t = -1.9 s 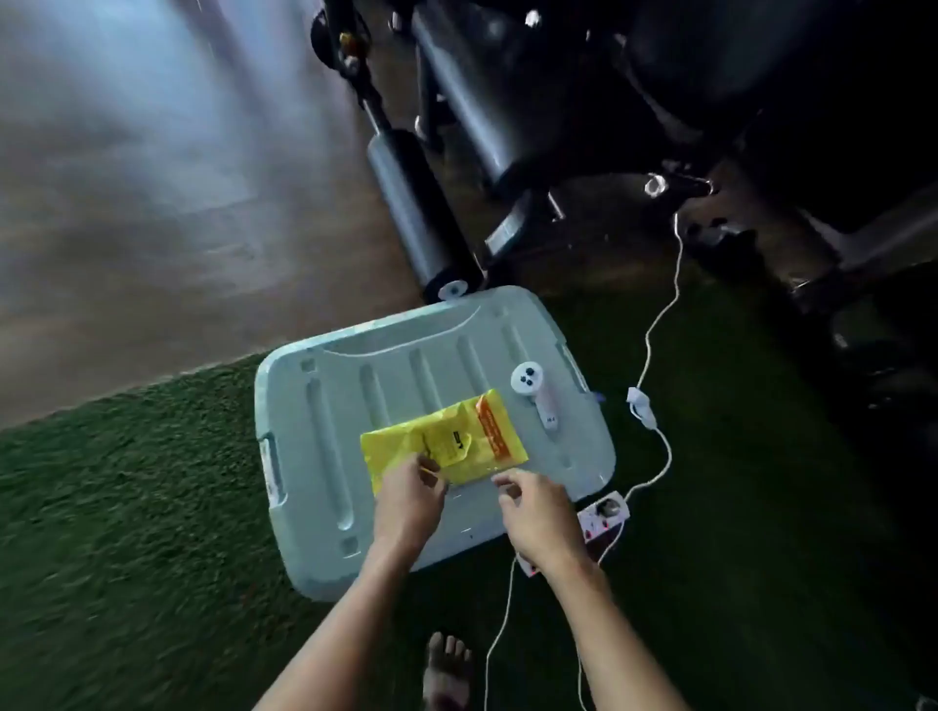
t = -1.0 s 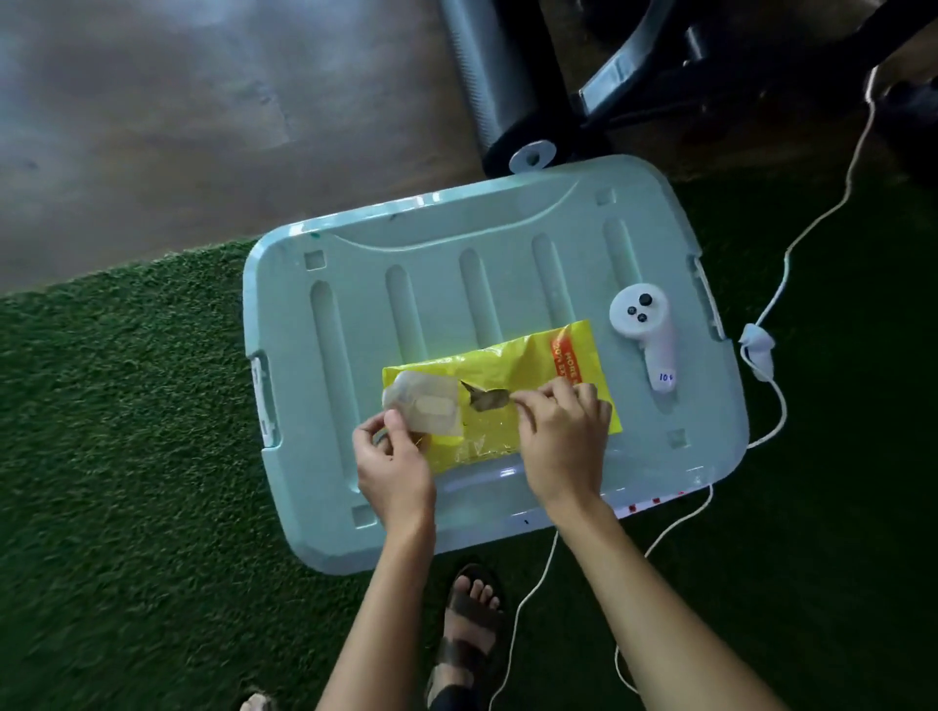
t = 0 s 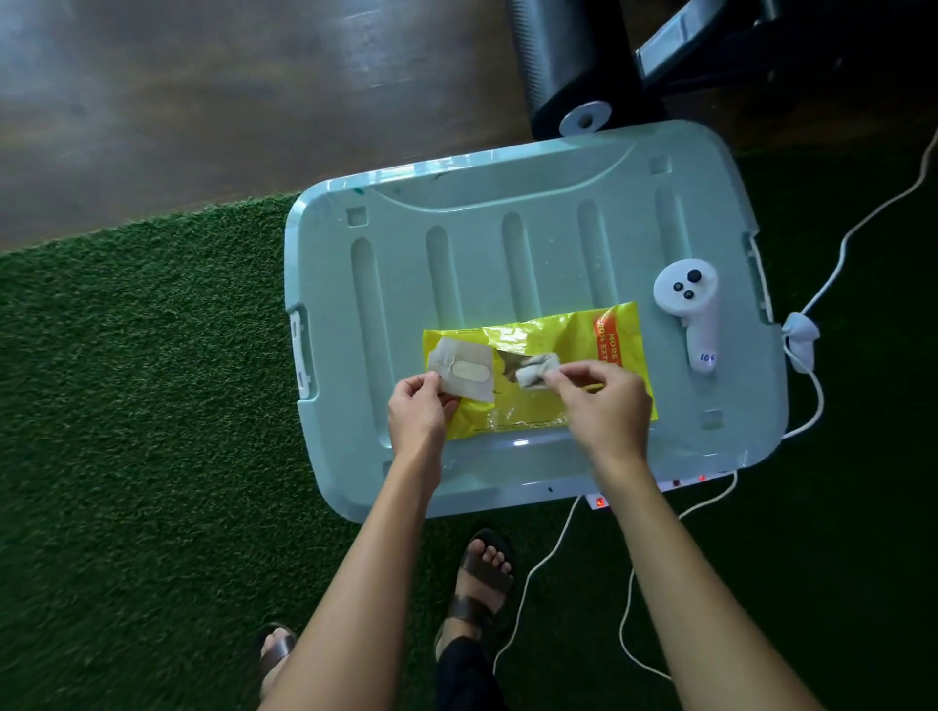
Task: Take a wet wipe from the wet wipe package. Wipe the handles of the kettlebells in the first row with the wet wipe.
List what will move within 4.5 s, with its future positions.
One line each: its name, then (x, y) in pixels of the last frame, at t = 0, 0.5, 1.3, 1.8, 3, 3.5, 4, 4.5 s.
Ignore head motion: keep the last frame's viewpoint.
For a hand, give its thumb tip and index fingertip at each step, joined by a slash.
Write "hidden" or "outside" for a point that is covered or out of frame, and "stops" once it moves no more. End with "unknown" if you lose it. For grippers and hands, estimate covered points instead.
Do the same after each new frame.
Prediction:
white wet wipe: (536, 371) (602, 367) (550, 370) outside outside outside outside outside
left hand: (428, 376)/(436, 379) (546, 413)/(560, 384) (489, 394)/(500, 379) outside outside outside stops
right hand: (551, 367)/(555, 371) (615, 382)/(605, 345) (554, 372)/(555, 358) outside outside outside outside outside

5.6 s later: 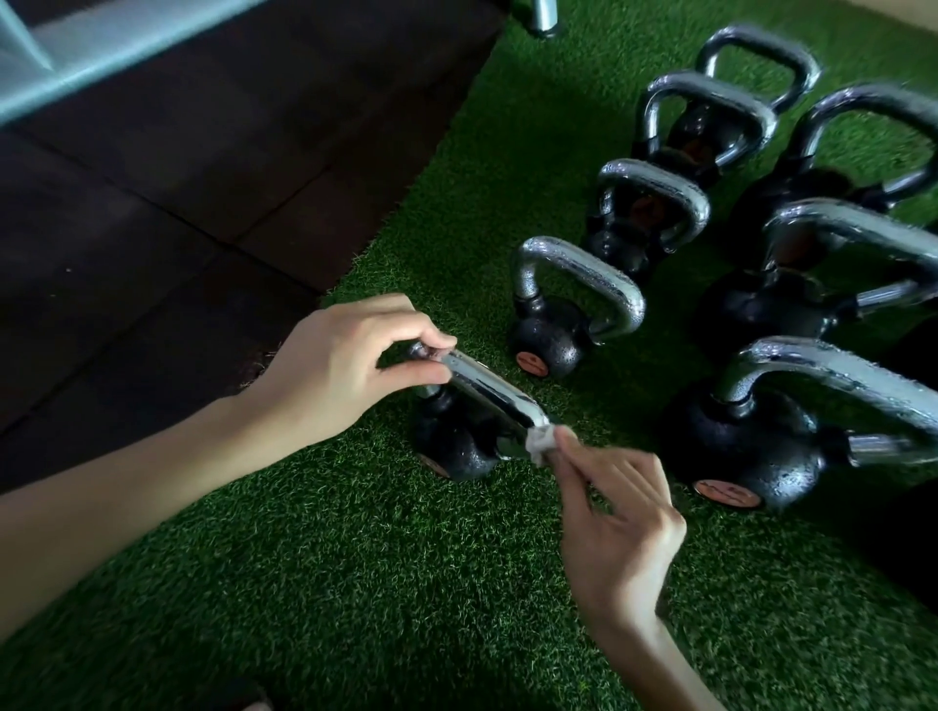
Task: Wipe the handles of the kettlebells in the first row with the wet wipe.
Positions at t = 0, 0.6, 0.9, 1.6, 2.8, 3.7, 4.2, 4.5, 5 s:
white wet wipe: (541, 441) (540, 451) (552, 437) (471, 358) (441, 345) (457, 369) (473, 460) (448, 396) (546, 345)
left hand: (447, 373)/(451, 343) (436, 372)/(441, 335) (441, 373)/(447, 332) (462, 371)/(480, 344) (441, 356)/(428, 339) (460, 402)/(460, 383) (467, 482)/(468, 457) (446, 426)/(438, 393) (532, 403)/(458, 277)
right hand: (554, 457)/(571, 434) (544, 464)/(557, 447) (555, 449)/(572, 424) (503, 392)/(511, 346) (478, 423)/(494, 389) (488, 445)/(491, 388) (491, 460)/(494, 393) (475, 446)/(491, 369) (564, 365)/(568, 336)

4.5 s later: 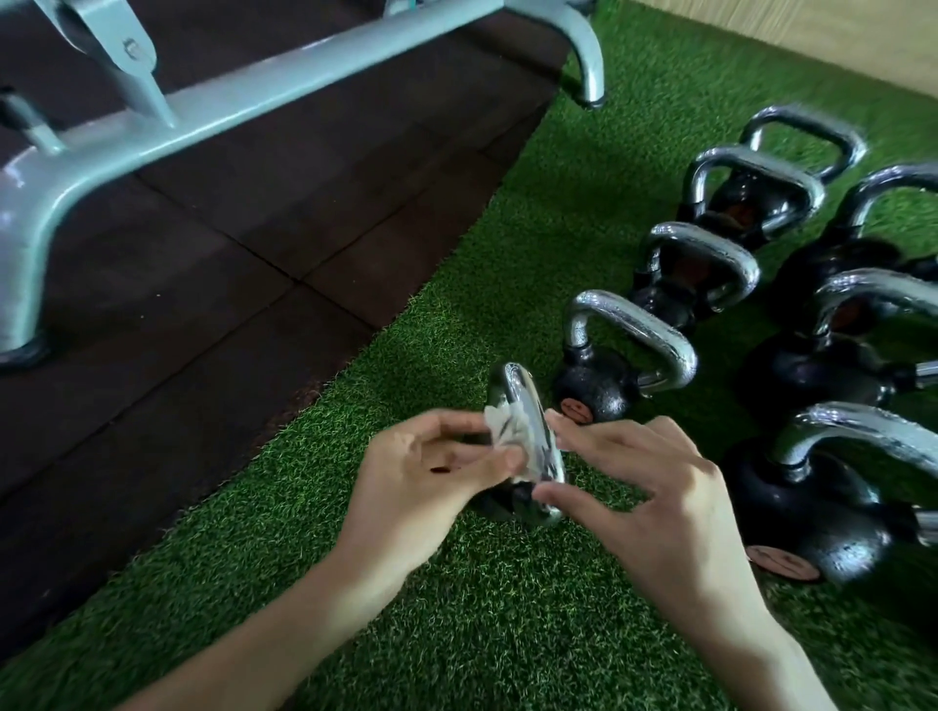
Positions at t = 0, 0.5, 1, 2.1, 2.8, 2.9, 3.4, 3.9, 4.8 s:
white wet wipe: (513, 437) (608, 395) (491, 389) (453, 369) (438, 427) (442, 450) (465, 503) (459, 493) (441, 457)
small black kettlebell with chrome handle: (517, 454) (514, 457) (492, 452) (466, 452) (447, 457) (445, 455) (455, 450) (440, 453) (445, 455)
left hand: (511, 466)/(502, 433) (596, 450)/(521, 326) (500, 457)/(476, 350) (444, 438)/(435, 349) (428, 447)/(416, 359) (425, 444)/(414, 357) (426, 449)/(420, 356) (415, 456)/(411, 364) (430, 439)/(424, 358)
right hand: (539, 488)/(556, 414) (625, 415)/(630, 388) (502, 393)/(500, 374) (453, 376)/(453, 356) (440, 421)/(431, 397) (443, 449)/(434, 424) (464, 500)/(451, 476) (475, 490)/(430, 470) (444, 455)/(434, 441)

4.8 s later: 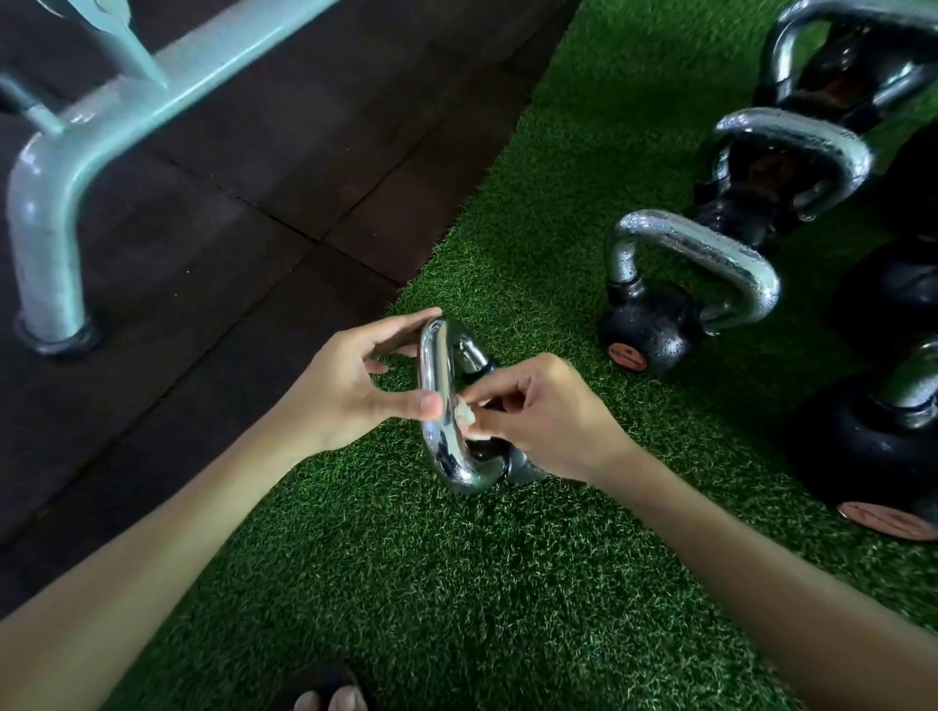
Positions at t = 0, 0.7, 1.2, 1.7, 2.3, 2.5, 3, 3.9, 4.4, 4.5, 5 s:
white wet wipe: (469, 419) (463, 370) (583, 362) (618, 445) (683, 436) (709, 402) (812, 199) (681, 233) (699, 239) (707, 248) (736, 219)
small black kettlebell with chrome handle: (478, 415) (475, 417) (542, 415) (542, 411) (557, 430) stops
left hand: (445, 405)/(443, 312) (436, 409)/(437, 314) (570, 408)/(540, 290) (530, 349)/(567, 302) (522, 386)/(519, 342) (528, 338)/(538, 307) (663, 231)/(693, 170) (659, 228)/(660, 215) stops
right hand: (473, 417)/(461, 403) (469, 367)/(469, 367) (577, 364)/(588, 355) (572, 473)/(590, 406) (636, 478)/(640, 403) (695, 427)/(679, 370) (802, 202)/(813, 190) (693, 214)/(684, 214) (716, 225)/(708, 237) (715, 247)/(717, 237) (739, 219)/(745, 207)

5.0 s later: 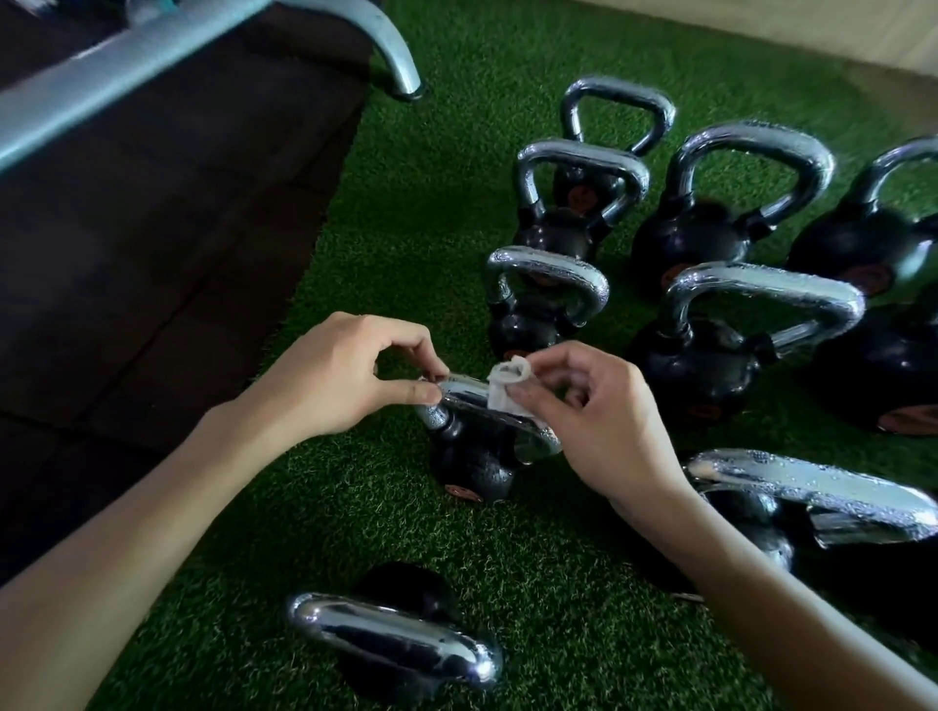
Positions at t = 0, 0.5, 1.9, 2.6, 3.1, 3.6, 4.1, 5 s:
white wet wipe: (509, 384) (493, 384) (566, 432) (476, 363) (462, 375) (402, 390) (429, 381) (467, 410)
left hand: (445, 399)/(441, 384) (450, 394)/(451, 377) (433, 395)/(445, 364) (473, 371)/(491, 369) (471, 393)/(475, 380) (394, 414)/(395, 383) (435, 397)/(429, 379) (473, 423)/(465, 405)
right hand: (511, 385)/(514, 371) (495, 382)/(493, 358) (563, 427)/(565, 416) (504, 379)/(489, 354) (524, 417)/(519, 375) (523, 423)/(518, 385) (485, 433)/(498, 403) (503, 435)/(499, 402)

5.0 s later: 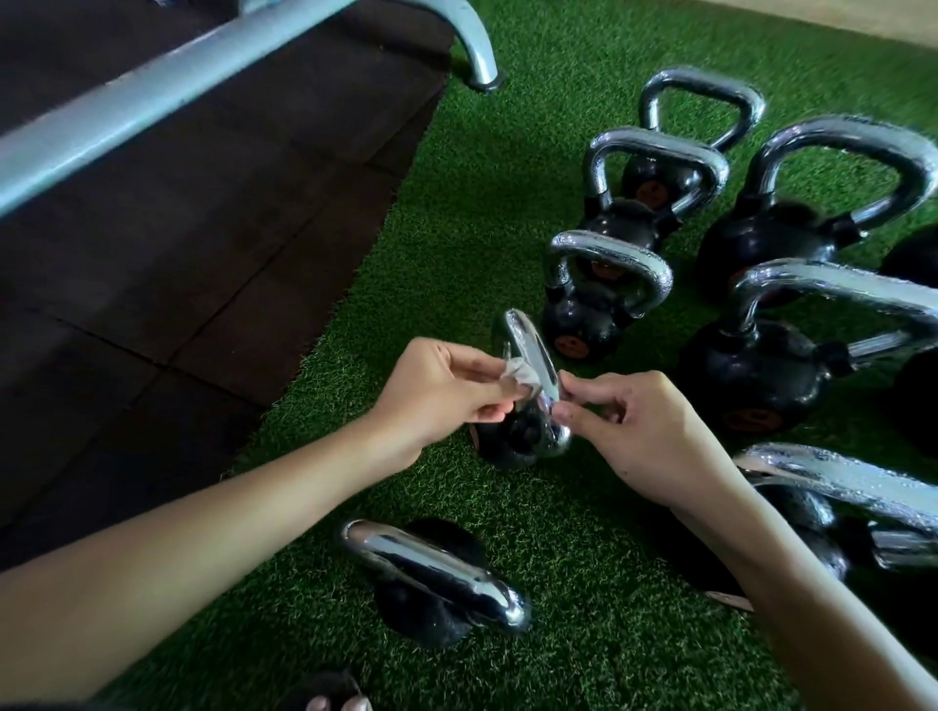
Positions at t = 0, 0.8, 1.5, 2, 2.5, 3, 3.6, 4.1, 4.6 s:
white wet wipe: (519, 380) (526, 442) (569, 354) (566, 324) (447, 349) (436, 346) (439, 379) (455, 420) (444, 402)
small black kettlebell with chrome handle: (517, 402) (524, 394) (537, 403) (523, 398) (465, 394) (468, 390) (458, 389) stops
left hand: (524, 392)/(517, 376) (529, 457)/(524, 451) (554, 379)/(561, 344) (565, 407)/(503, 292) (420, 398)/(422, 308) (431, 386)/(424, 304) (423, 399)/(433, 302) (427, 389)/(440, 298) (423, 405)/(442, 304)
right hand: (552, 407)/(550, 376) (560, 413)/(556, 391) (585, 369)/(580, 335) (575, 326)/(581, 307) (450, 356)/(446, 342) (448, 349)/(436, 339) (450, 386)/(433, 372) (476, 409)/(451, 418) (446, 398)/(435, 399)

